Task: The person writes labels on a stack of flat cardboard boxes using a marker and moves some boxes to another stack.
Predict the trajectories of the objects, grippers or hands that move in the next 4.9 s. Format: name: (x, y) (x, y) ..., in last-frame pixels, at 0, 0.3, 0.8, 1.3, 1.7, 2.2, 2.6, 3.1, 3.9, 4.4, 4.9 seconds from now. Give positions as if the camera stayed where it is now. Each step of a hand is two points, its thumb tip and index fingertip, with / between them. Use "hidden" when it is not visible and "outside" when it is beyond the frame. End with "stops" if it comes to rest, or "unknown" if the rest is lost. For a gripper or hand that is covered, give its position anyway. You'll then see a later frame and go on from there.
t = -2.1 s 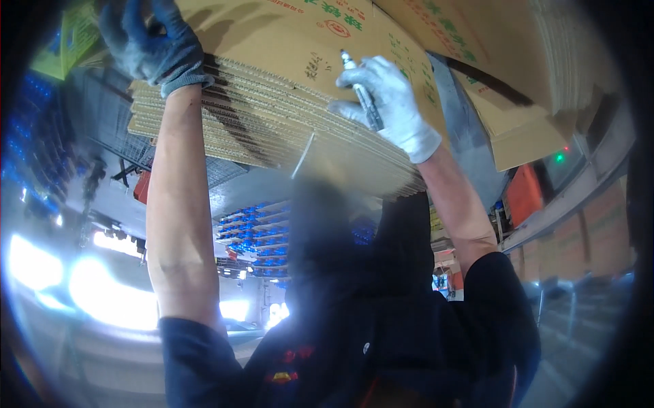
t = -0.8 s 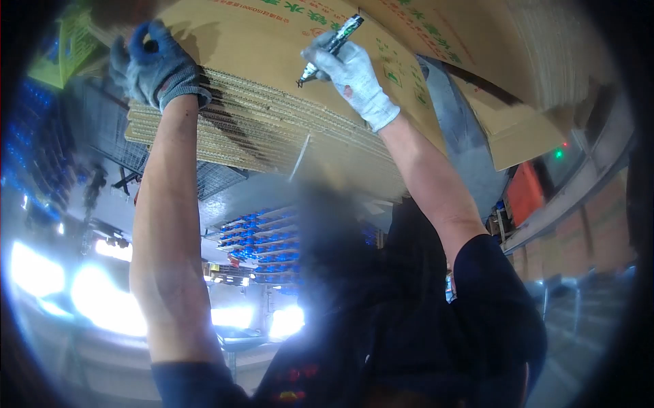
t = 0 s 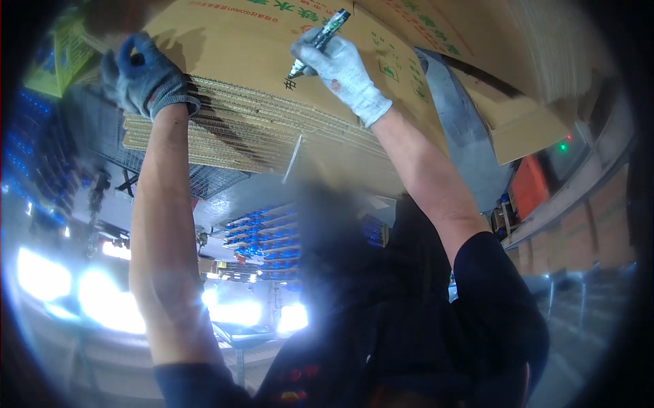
black and white marker pen: (320, 43) (324, 41) (325, 41) (326, 37) (328, 33) (332, 34) (341, 47) (358, 57) (317, 58) (320, 56) (322, 53)
flat printed cardboard box: (288, 43) (288, 43) (288, 43) (288, 43) (288, 43) (288, 43) (288, 43) (291, 46) (446, 29) stops
right hand: (299, 45)/(303, 44) (301, 44)/(303, 46) (301, 45)/(304, 44) (301, 41)/(306, 42) (303, 36)/(309, 39) (311, 36)/(311, 40) (316, 49)/(321, 51) (328, 74)/(327, 59) (294, 63)/(297, 63) (296, 61)/(299, 62) (297, 58)/(299, 58)

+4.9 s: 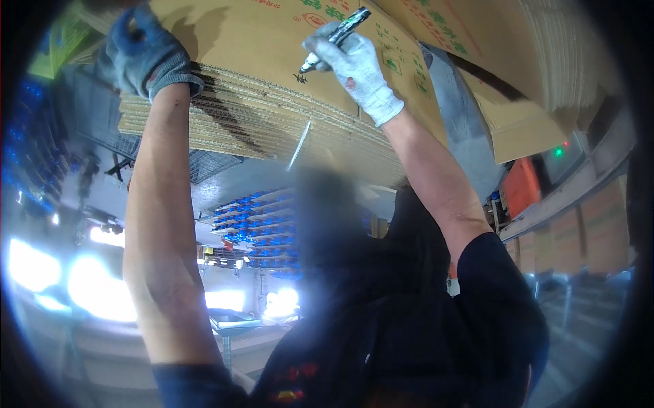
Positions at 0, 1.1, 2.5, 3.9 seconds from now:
black and white marker pen: (335, 40) (341, 37) (347, 41) (321, 47)
right hand: (310, 43)/(311, 43) (313, 38)/(315, 39) (325, 38)/(326, 41) (292, 55)/(293, 56)

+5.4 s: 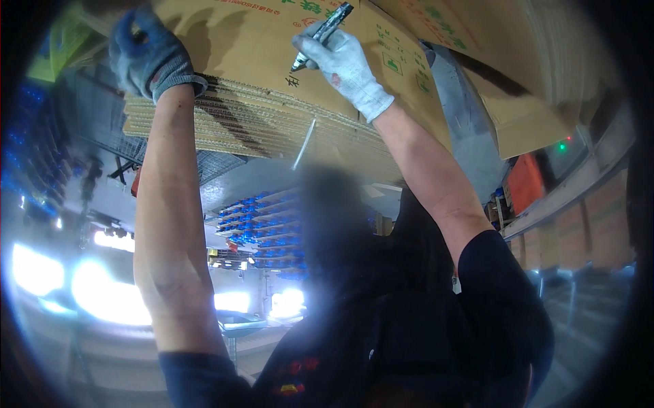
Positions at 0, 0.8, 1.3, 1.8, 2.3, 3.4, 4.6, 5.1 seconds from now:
black and white marker pen: (322, 37) (325, 35) (327, 31) (329, 30) (338, 40) (476, 75) (333, 40) (336, 37)
black marker cap: (139, 37) (139, 37) (139, 37) (141, 36) (139, 37) (155, 40) stops
flat printed cardboard box: (290, 37) (290, 37) (290, 37) (290, 37) (290, 37) (499, 33) (484, 44) (484, 44)
left hand: (148, 7)/(129, 16) (148, 8)/(133, 14) (149, 7)/(135, 14) (150, 7)/(136, 14) (148, 7)/(134, 15) (166, 17)/(151, 12) (171, 14)/(157, 13) (171, 16)/(157, 16)
right hand: (296, 41)/(302, 43) (299, 39)/(303, 40) (302, 34)/(306, 36) (304, 31)/(308, 37) (314, 43)/(317, 47) (421, 45)/(426, 13) (310, 46)/(310, 48) (310, 38)/(310, 42)

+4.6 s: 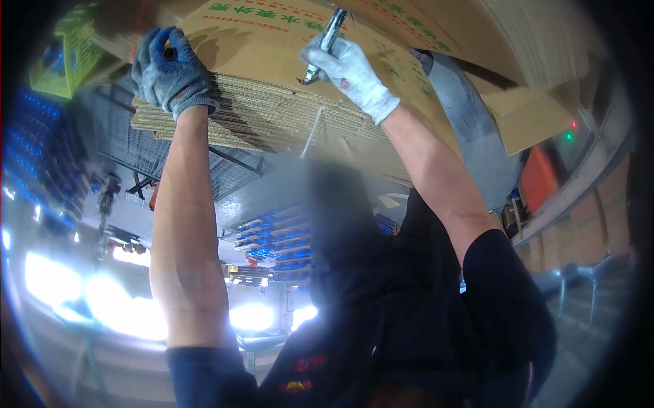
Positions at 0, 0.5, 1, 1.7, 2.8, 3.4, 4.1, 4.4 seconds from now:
black and white marker pen: (326, 45) (329, 42) (327, 41) (327, 37) (330, 35) (342, 47) (427, 28) (314, 53)
black marker cap: (170, 54) (169, 56) (170, 58) (169, 59) (170, 62) (170, 64) (166, 73) (171, 66)
flat printed cardboard box: (298, 43) (298, 43) (298, 43) (298, 43) (298, 43) (298, 43) (430, 15) (450, 27)
left hand: (182, 31)/(169, 30) (182, 32)/(170, 33) (181, 34)/(168, 36) (182, 35)/(169, 38) (181, 40)/(174, 39) (181, 41)/(171, 40) (172, 44)/(143, 43) (180, 40)/(161, 37)
right hand: (305, 52)/(306, 54) (305, 45)/(306, 49) (307, 44)/(310, 52) (306, 42)/(308, 46) (307, 41)/(311, 45) (319, 51)/(322, 52) (387, 20)/(386, 3) (298, 61)/(297, 57)

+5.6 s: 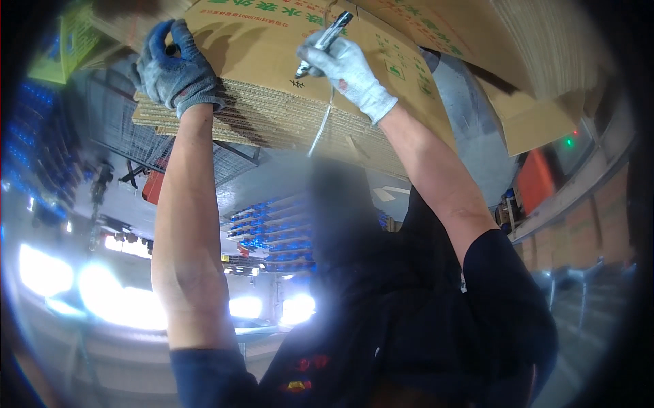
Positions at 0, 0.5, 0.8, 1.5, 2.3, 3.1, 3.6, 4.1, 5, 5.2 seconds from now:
black and white marker pen: (324, 44) (325, 41) (328, 41) (328, 36) (332, 35) (341, 46) (342, 75) (319, 52) stops
black marker cap: (173, 50) (174, 50) (173, 51) (174, 51) (173, 52) (173, 52) (169, 64) (173, 51) stops
flat printed cardboard box: (294, 41) (294, 41) (294, 41) (294, 41) (294, 41) (294, 41) (303, 39) (463, 30) stops
left hand: (187, 24)/(171, 25) (187, 24)/(171, 25) (186, 25)/(170, 26) (187, 25)/(171, 27) (188, 26)/(173, 27) (187, 25)/(172, 27) (175, 29)/(144, 31) (183, 26)/(165, 29) stops
right hand: (301, 51)/(303, 48) (300, 49)/(304, 49) (304, 48)/(307, 48) (303, 41)/(309, 46) (308, 40)/(312, 46) (317, 50)/(321, 52) (318, 95)/(320, 67) (298, 59)/(297, 57) stops

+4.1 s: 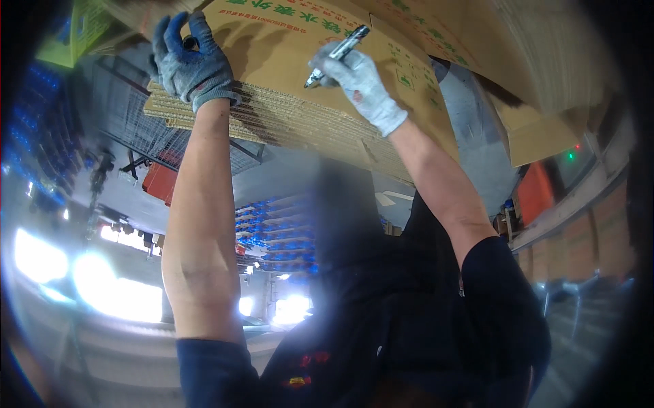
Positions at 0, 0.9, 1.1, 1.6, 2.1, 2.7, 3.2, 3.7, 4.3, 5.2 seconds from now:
black and white marker pen: (337, 55) (330, 59) (333, 58) (333, 51) (338, 51) (336, 47) (335, 42) (338, 43) (350, 53) (354, 53)
right hand: (317, 61)/(315, 59) (311, 64)/(312, 64) (314, 62)/(314, 63) (312, 59)/(312, 58) (316, 52)/(317, 56) (313, 48)/(317, 53) (316, 42)/(318, 49) (317, 43)/(320, 50) (329, 55)/(332, 58) (336, 67)/(327, 57)

